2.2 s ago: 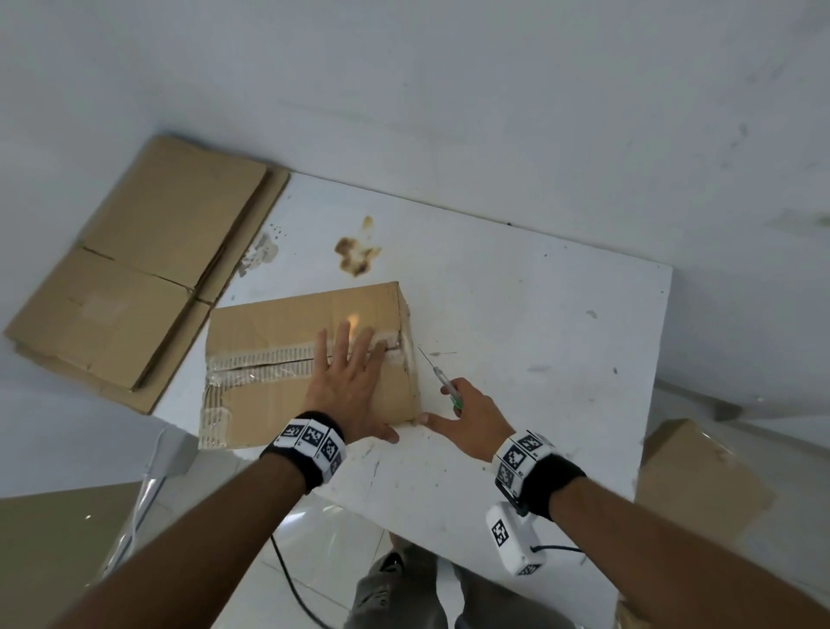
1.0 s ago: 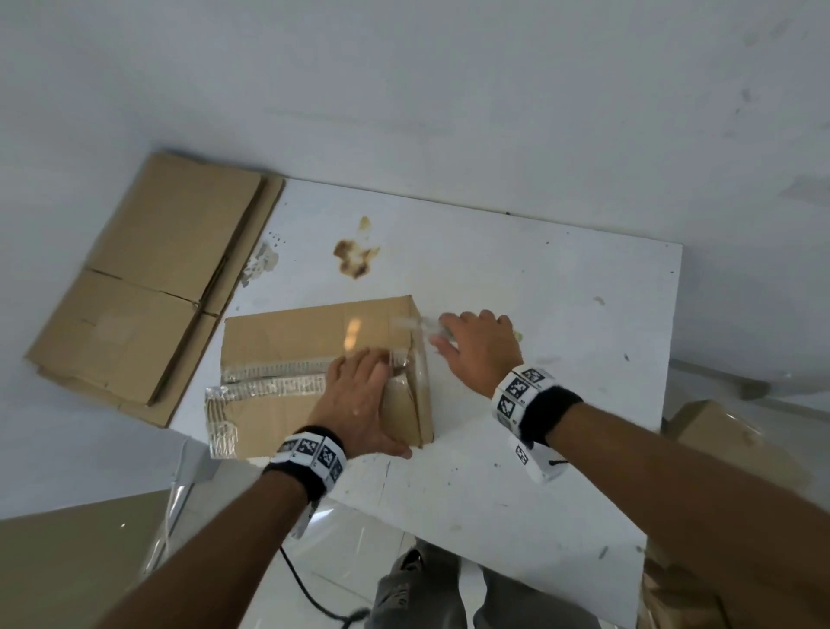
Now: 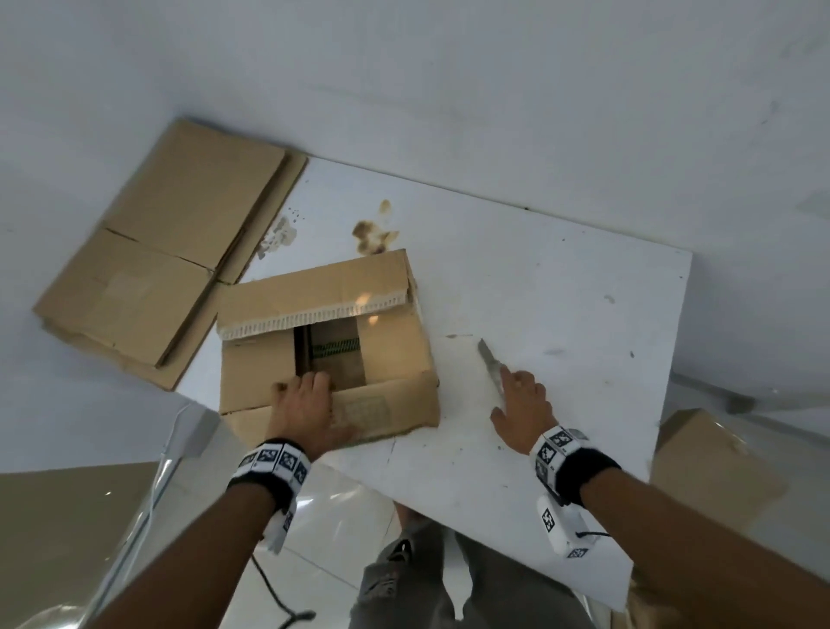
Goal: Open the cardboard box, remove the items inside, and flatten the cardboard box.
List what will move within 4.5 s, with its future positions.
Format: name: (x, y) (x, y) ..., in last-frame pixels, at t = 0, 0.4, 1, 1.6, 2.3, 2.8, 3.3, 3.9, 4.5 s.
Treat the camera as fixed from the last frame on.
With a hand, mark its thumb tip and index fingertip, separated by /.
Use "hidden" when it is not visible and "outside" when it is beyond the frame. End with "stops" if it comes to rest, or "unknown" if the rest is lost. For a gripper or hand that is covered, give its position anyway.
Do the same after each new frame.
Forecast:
cardboard box with green print, marked "Pico": (327, 348) (368, 297) (324, 297) (240, 303) (221, 330) (245, 320) (258, 295) (226, 287) (246, 282)
green and yellow utility knife: (493, 367) hidden hidden hidden hidden hidden (532, 394) stops
left hand: (361, 429)/(330, 389) (361, 318)/(342, 306) (271, 277)/(283, 270) (283, 416)/(229, 311) (231, 372)/(188, 317) (213, 380)/(216, 323) (279, 324)/(223, 260) (315, 313)/(263, 241) (290, 349)/(296, 283)
right hand: (493, 409)/(503, 368) (409, 323)/(427, 307) (366, 310)/(405, 307) (291, 300)/(301, 262) (236, 358)/(289, 293) (242, 370)/(277, 341) (255, 350)/(304, 313) (204, 122)/(208, 110) (338, 239)/(346, 211)

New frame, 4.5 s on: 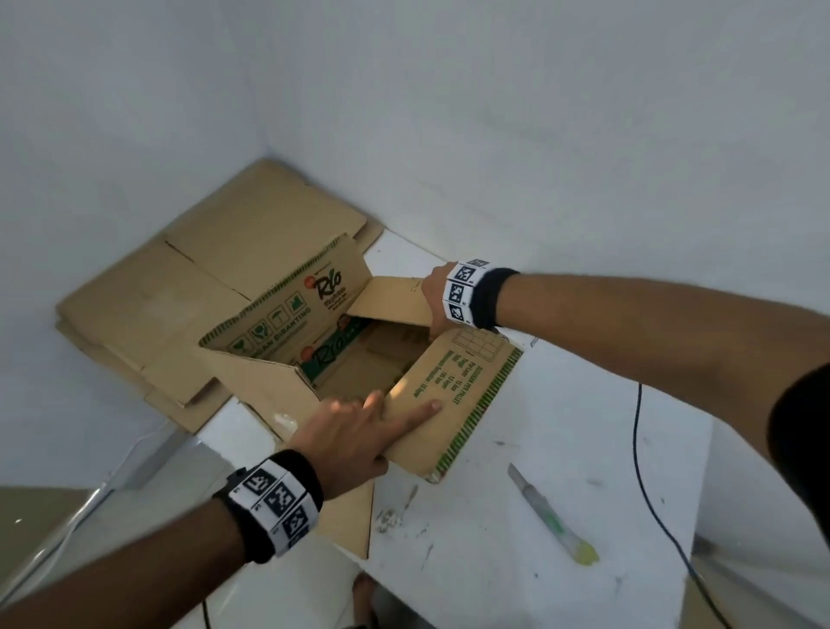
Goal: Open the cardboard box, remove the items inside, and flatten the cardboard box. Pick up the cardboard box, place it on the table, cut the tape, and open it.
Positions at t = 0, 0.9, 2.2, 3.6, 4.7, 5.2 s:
cardboard box with green print, marked "Pico": (357, 363) (377, 373) (284, 290) (225, 273) hidden hidden
left hand: (396, 448)/(437, 393) (373, 369)/(345, 327) (190, 292)/(167, 261) (202, 354)/(190, 297) unknown
right hand: (444, 339)/(455, 313) (380, 390)/(403, 358) (339, 341)/(346, 330) (254, 267)/(301, 237) unknown

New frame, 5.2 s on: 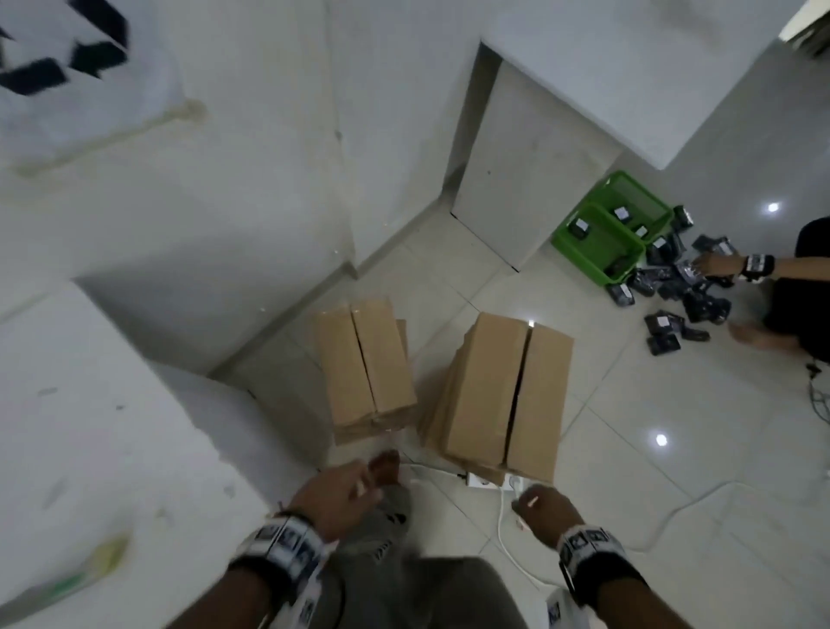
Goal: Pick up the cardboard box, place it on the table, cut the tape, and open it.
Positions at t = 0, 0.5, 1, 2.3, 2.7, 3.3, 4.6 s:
green and yellow utility knife: (65, 582) (65, 582) (65, 582) outside outside outside outside
taped cardboard box with black print: (508, 396) (514, 387) (496, 309) outside outside outside outside

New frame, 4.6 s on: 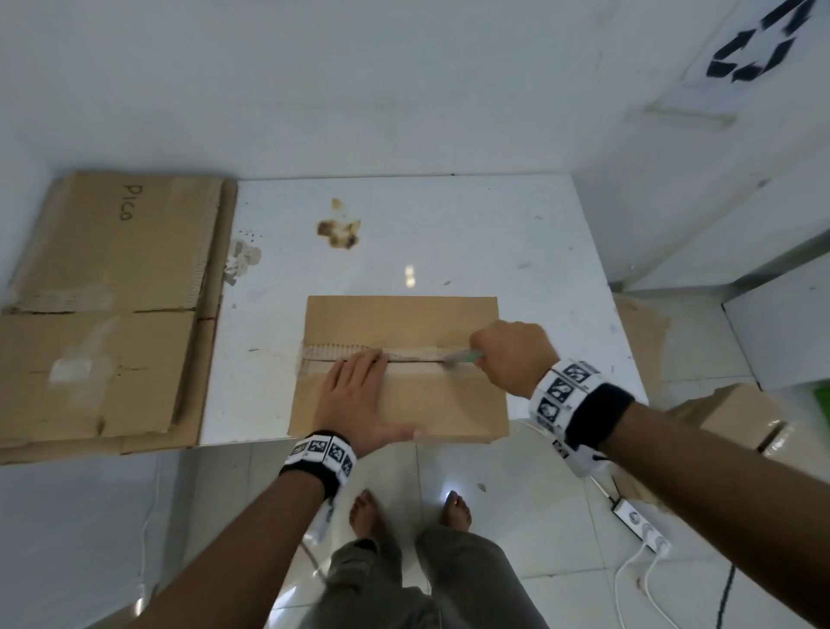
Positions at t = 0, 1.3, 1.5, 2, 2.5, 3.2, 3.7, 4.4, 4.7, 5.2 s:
green and yellow utility knife: (467, 357) (547, 375) (541, 376) (530, 345) (520, 339) (512, 377) (490, 377) (498, 329) (453, 300) (428, 315)
taped cardboard box with black print: (399, 366) (413, 348) (412, 350) (408, 357) (382, 323) (390, 316) (392, 319) (384, 323) (376, 320) (374, 352)
left hand: (424, 424)/(384, 359) (484, 394)/(440, 340) (482, 400)/(440, 344) (483, 407)/(450, 360) (423, 349)/(408, 354) (416, 348)/(431, 304) (435, 344)/(439, 305) (384, 344)/(309, 325) (379, 347)/(307, 330) (371, 375)/(308, 307)
right hand: (483, 353)/(486, 353) (542, 379)/(540, 367) (535, 380)/(531, 363) (525, 348)/(528, 345) (513, 341)/(506, 356) (507, 373)/(497, 381) (488, 375)/(491, 403) (494, 338)/(497, 351) (462, 317)/(466, 328) (431, 319)/(426, 313)

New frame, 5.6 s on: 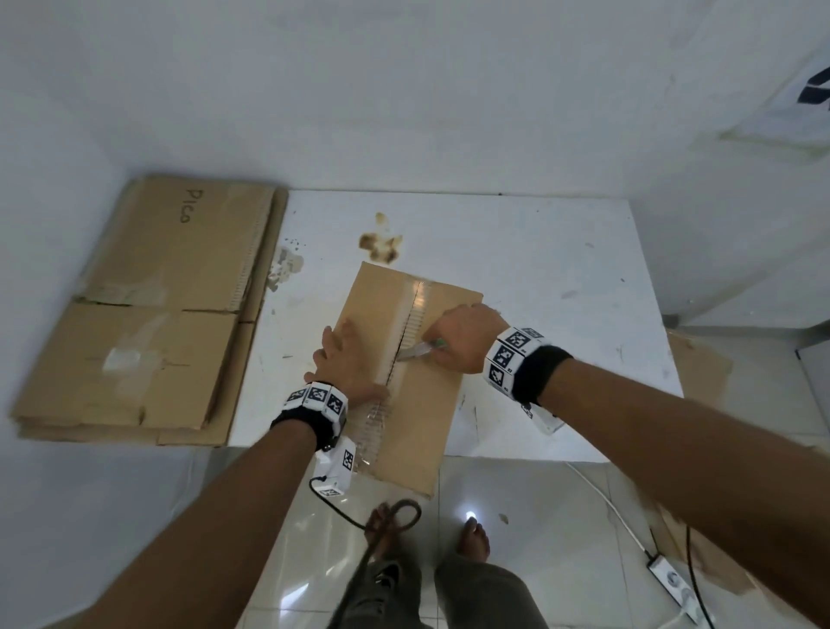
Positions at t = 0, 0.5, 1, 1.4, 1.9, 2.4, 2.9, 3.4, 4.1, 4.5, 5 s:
green and yellow utility knife: (423, 349) (412, 350) (455, 370) (446, 379) (470, 448) (500, 446) (477, 494) (539, 451) (449, 302) (448, 342) (436, 347)
taped cardboard box with black print: (402, 374) (398, 372) (423, 367) (423, 367) (425, 368) (417, 350) (419, 350) (418, 346) (405, 350) (405, 366) (401, 369)
left hand: (385, 396)/(342, 323) (374, 365)/(340, 319) (411, 370)/(369, 329) (417, 354)/(421, 342) (419, 350)/(415, 337) (440, 400)/(446, 389) (456, 392)/(440, 386) (465, 388)/(478, 359) (416, 365)/(331, 322) (400, 385)/(352, 301) (394, 371)/(355, 310)
right hand: (426, 349)/(435, 348) (418, 350)/(439, 350) (472, 381)/(470, 376) (452, 383)/(459, 409) (486, 461)/(484, 476) (514, 454)/(518, 468) (488, 479)/(473, 488) (552, 464)/(534, 467) (459, 317)/(468, 334) (452, 349)/(462, 348) (446, 351)/(458, 343)

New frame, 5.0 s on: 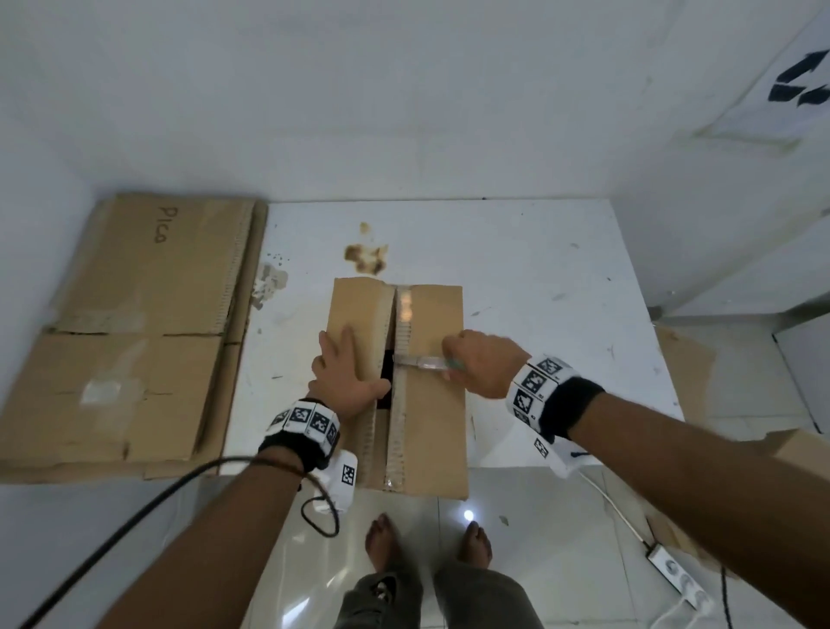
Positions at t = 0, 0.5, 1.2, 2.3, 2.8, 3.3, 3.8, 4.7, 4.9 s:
green and yellow utility knife: (432, 363) (490, 266) (460, 401) (483, 419) (501, 379) (488, 390) stops
taped cardboard box with black print: (397, 385) (397, 408) (331, 387) (348, 374) (363, 366) (344, 358) (369, 306) (316, 326) (304, 318)
left hand: (389, 389)/(346, 328) (374, 425)/(354, 343) (379, 371)/(371, 339) (418, 412)/(396, 365) (394, 442)/(402, 420) (355, 492)/(331, 392) (358, 326)/(341, 315) (335, 351)/(299, 318) (342, 355)/(286, 312)
right hand: (442, 365)/(453, 356) (494, 276)/(507, 277) (465, 392)/(453, 410) (481, 412)/(510, 439) (492, 415)/(503, 374) (439, 420)/(446, 418) (427, 375)/(454, 369) (311, 406)/(344, 308) (327, 408)/(334, 311)

